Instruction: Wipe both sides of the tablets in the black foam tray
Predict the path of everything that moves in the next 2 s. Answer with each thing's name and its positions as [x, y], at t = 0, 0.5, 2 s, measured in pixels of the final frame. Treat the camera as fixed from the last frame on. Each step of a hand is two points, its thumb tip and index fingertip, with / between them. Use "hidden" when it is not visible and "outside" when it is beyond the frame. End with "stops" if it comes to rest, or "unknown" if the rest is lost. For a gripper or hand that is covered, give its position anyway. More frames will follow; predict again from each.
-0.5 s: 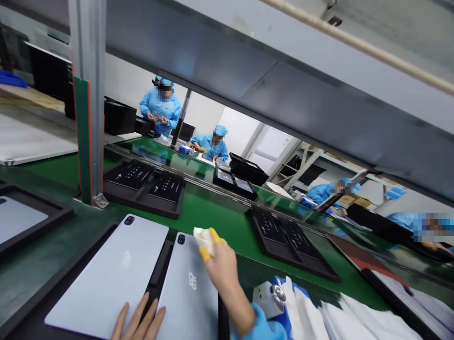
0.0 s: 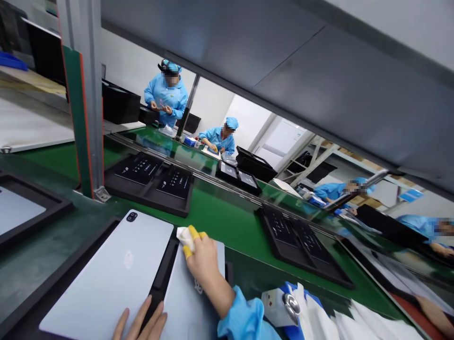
white wiping cloth: [185, 237] [170, 323] outside
right hand: [192, 243]/[194, 235] [182, 317]/[173, 289] outside/[186, 337]

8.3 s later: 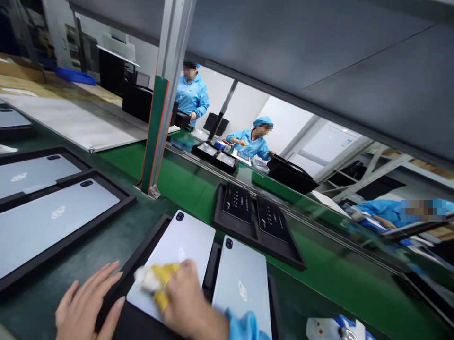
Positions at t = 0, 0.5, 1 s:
white wiping cloth: [148, 279] [192, 250] [189, 250]
left hand: [120, 300]/[121, 274] [136, 298]/[142, 262] [133, 282]/[130, 262]
right hand: [157, 293]/[155, 271] [196, 266]/[196, 246] [190, 267]/[191, 246]

